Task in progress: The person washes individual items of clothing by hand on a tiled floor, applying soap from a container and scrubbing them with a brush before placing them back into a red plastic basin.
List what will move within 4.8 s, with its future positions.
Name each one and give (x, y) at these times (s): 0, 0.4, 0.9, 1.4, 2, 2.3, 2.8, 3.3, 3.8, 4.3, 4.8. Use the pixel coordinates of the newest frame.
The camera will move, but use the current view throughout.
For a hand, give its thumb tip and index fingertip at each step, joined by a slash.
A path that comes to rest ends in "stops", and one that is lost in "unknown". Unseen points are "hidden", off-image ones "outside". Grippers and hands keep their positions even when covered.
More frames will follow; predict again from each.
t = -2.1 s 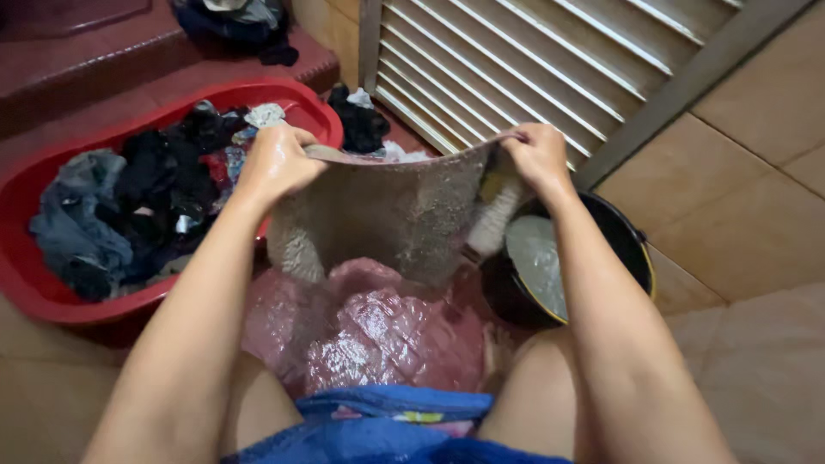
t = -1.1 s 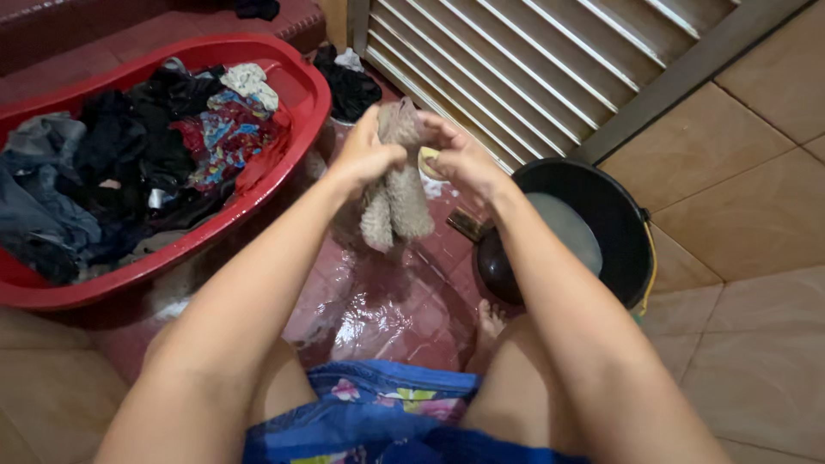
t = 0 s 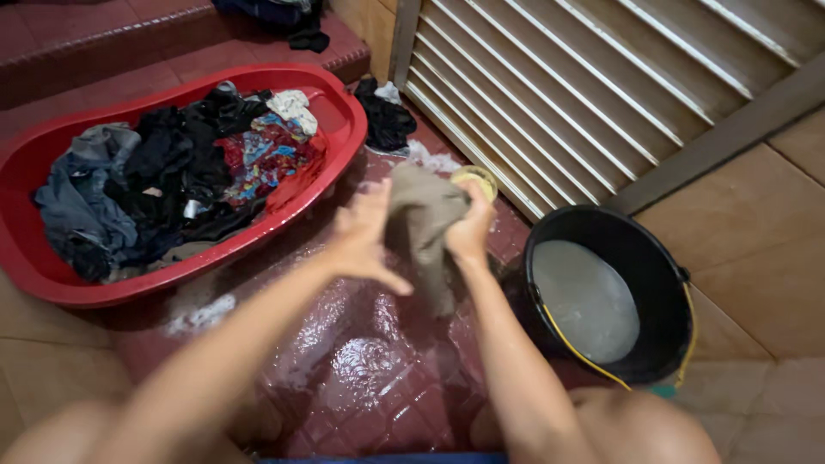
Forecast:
beige knitted cloth: (425, 226) (431, 237) (397, 210) (398, 221) (307, 261) (202, 345) (197, 294) stops
black shorts with white logo: (157, 152) (157, 152) (157, 152) (157, 152) (157, 152) (157, 152) (157, 152) (157, 152) (181, 160) (282, 113) (380, 172)
left hand: (404, 291)/(381, 179) (432, 271)/(400, 183) (407, 222)/(363, 179) (408, 226)/(361, 179) (302, 290)/(306, 224) (221, 370)/(194, 316) (214, 219)/(200, 207) (209, 171)/(178, 153) (194, 183)/(188, 182) (326, 129)/(323, 113) (358, 197)/(343, 185)
right hand: (443, 198)/(451, 189) (438, 211)/(442, 190) (405, 286)/(398, 262) (395, 274)/(403, 247) (390, 271)/(393, 245) (389, 288)/(395, 267) (373, 277)/(377, 258) (376, 276)/(376, 256) (346, 267)/(348, 246) (377, 206)/(381, 196) (453, 213)/(450, 199)

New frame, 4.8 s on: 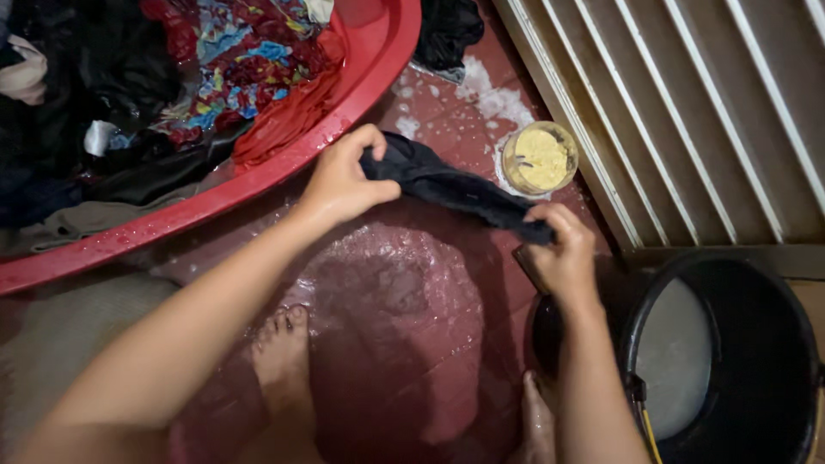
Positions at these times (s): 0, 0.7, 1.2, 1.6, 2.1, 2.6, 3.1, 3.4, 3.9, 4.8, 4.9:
black shorts with white logo: (451, 187) (393, 232) (390, 224) (380, 265) (368, 263) (358, 259) (373, 218) (357, 234) (372, 177) (388, 266) (390, 270)
round tub of yellow soap: (539, 159) (531, 165) (459, 196) stops
left hand: (391, 190)/(370, 164) (352, 292)/(362, 285) (368, 269)/(372, 264) (348, 266)/(348, 237) (341, 245)/(367, 245) (321, 260)/(345, 256) (346, 236)/(348, 230) (323, 235)/(328, 232) (310, 198)/(314, 175) (369, 245)/(363, 219) (368, 253)/(367, 242)
right hand: (527, 235)/(531, 217) (497, 208)/(518, 182) (410, 274)/(427, 254) (414, 255)/(396, 255) (411, 241)/(396, 240) (409, 289)/(410, 288) (439, 201)/(434, 189) (437, 253)/(444, 240) (478, 187)/(480, 179) (435, 235)/(444, 225) (426, 244)/(437, 239)

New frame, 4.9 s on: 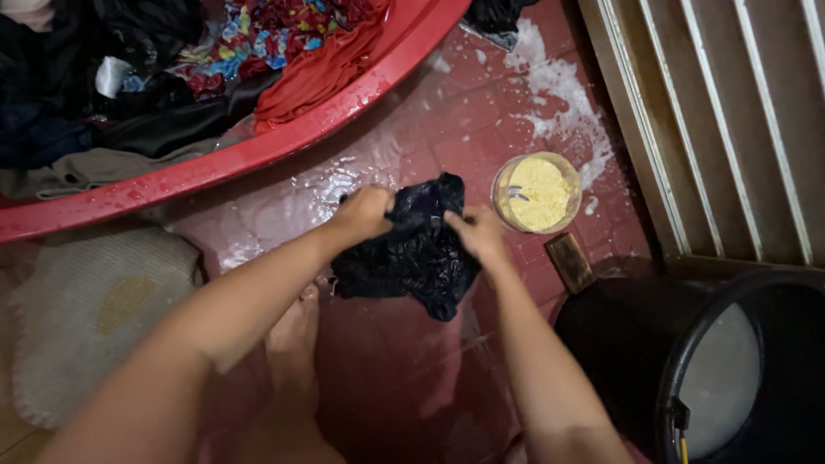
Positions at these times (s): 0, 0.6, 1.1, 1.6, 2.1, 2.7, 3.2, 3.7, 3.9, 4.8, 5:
black shorts with white logo: (410, 245) (398, 304) (406, 279) (401, 253) (405, 253) (419, 229) (429, 182) (410, 192) (407, 189) (382, 259) (385, 260)
left hand: (386, 221)/(387, 208) (362, 288)/(357, 274) (395, 245)/(380, 251) (381, 230)/(366, 219) (366, 208)/(354, 217) (351, 223)/(342, 205) (351, 245)/(343, 229) (351, 245)/(353, 240) (327, 251)/(337, 243) (346, 303)/(359, 228) (319, 296)/(346, 221)
right hand: (449, 218)/(461, 214) (426, 269)/(425, 258) (484, 225)/(485, 232) (491, 198)/(496, 203) (495, 179)/(491, 181) (534, 158)/(531, 159) (534, 248)/(538, 245) (458, 250)/(474, 254) (484, 245)/(486, 244) (403, 301)/(427, 245) (455, 252)/(468, 228)

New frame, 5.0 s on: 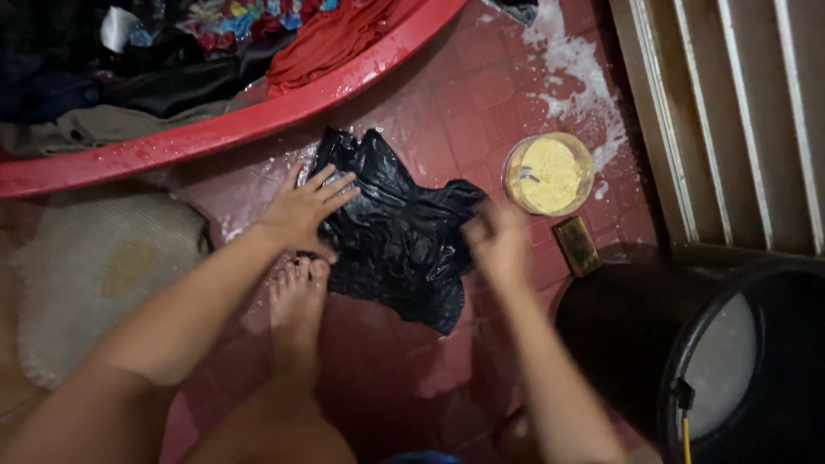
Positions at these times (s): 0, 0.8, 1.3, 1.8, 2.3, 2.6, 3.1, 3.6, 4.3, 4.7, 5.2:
black shorts with white logo: (393, 232) (396, 228) (390, 228) (395, 227) (392, 228) (383, 231) (378, 222) (369, 227) (385, 220) (388, 211) (380, 212)
wooden scrub brush: (576, 245) (576, 245) (576, 245) (576, 245) (578, 237) (479, 235) (378, 223) (377, 186) (379, 173) (387, 253) (464, 151)
left hand: (324, 265)/(356, 189) (364, 254)/(373, 198) (355, 266)/(373, 192) (352, 267)/(370, 190) (357, 270)/(368, 245) (365, 313)/(372, 277) (353, 321)/(360, 275) (351, 321)/(353, 277) (370, 293)/(382, 264) (372, 299)/(374, 271) (364, 292)/(371, 272)
right hand: (467, 230)/(483, 205) (517, 178)/(517, 170) (390, 241)/(405, 204) (373, 253)/(378, 212) (565, 231)/(596, 214) (470, 251)/(483, 238) (382, 240)/(362, 234) (385, 216)/(370, 204) (421, 147)/(405, 155) (439, 177)/(424, 176) (464, 172)/(455, 157)

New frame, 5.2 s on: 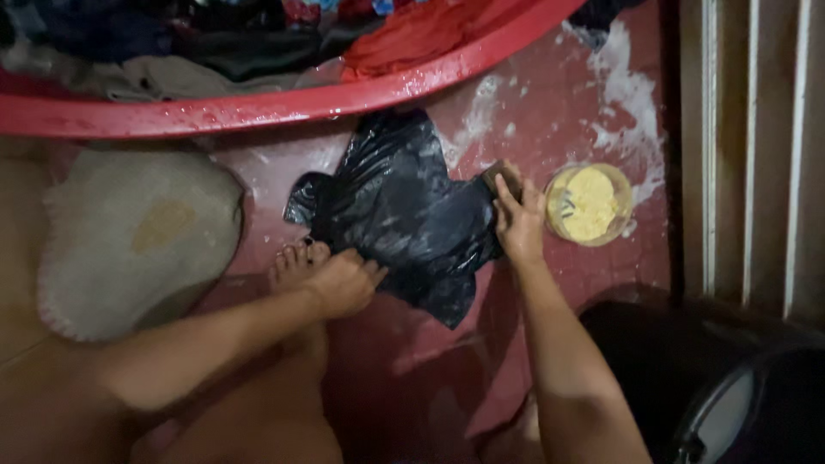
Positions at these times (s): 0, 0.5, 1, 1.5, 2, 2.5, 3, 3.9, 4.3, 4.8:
black shorts with white logo: (402, 217) (410, 219) (383, 217) (402, 210) (393, 209) (398, 216) (407, 226) (439, 406) hidden outside
wooden scrub brush: (504, 182) (393, 236) (426, 116) (382, 212) (482, 187) (448, 205) (453, 184) (509, 183) stops
left hand: (370, 292)/(379, 273) (354, 294)/(355, 279) (344, 298)/(354, 277) (352, 309)/(377, 278) (351, 303)/(369, 272) (353, 301)/(373, 278) (354, 305)/(376, 282) (389, 266)/(439, 260) (428, 340)/(472, 219) (526, 229)/(493, 174)
right hand: (498, 201)/(492, 183) (411, 212)/(405, 204) (427, 138)/(406, 134) (403, 214)/(397, 193) (472, 226)/(458, 218) (502, 191)/(496, 178) (462, 197)/(454, 171) (453, 244)/(466, 207) (483, 288)/(503, 247) (535, 267)/(478, 227)

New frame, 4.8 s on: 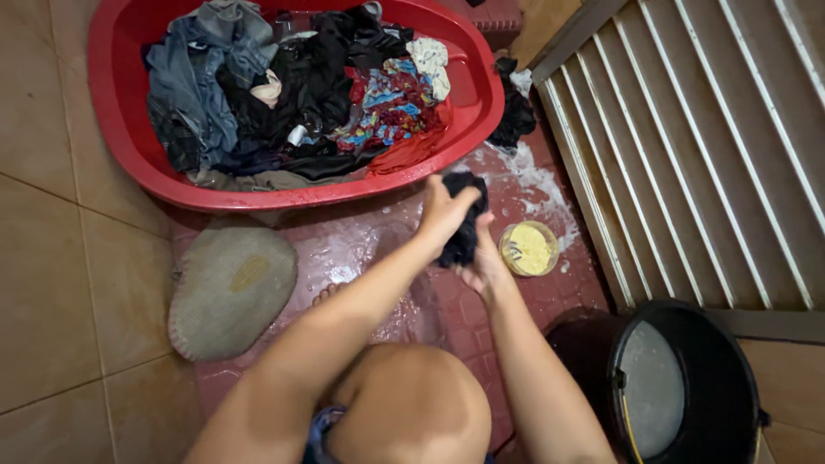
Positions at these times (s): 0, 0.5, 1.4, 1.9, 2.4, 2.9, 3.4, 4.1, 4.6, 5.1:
black shorts with white logo: (462, 219) (455, 241) (241, 250) (241, 250) (241, 250) (241, 250) (241, 250) (241, 250) (241, 250) hidden
black garment with white tag: (316, 93) (316, 93) (316, 93) (316, 93) (316, 93) (303, 101) (460, 169) (506, 272) (502, 247) (482, 253)
left hand: (468, 188)/(448, 175) (475, 215)/(472, 206) (320, 222)/(319, 206) (276, 168)/(252, 145) (284, 151)/(273, 120) (337, 154)/(326, 152) (472, 122)/(465, 119) (498, 224)/(510, 215) (477, 191)/(483, 170) (456, 176)/(455, 169)
right hand: (483, 213)/(453, 213) (454, 235)/(439, 235) (383, 223)/(388, 182) (352, 216)/(347, 185) (355, 216)/(354, 185) (352, 217)/(358, 178) (496, 184)/(494, 161) (602, 235)/(602, 230) (591, 254)/(588, 263) (575, 271)/(580, 281)

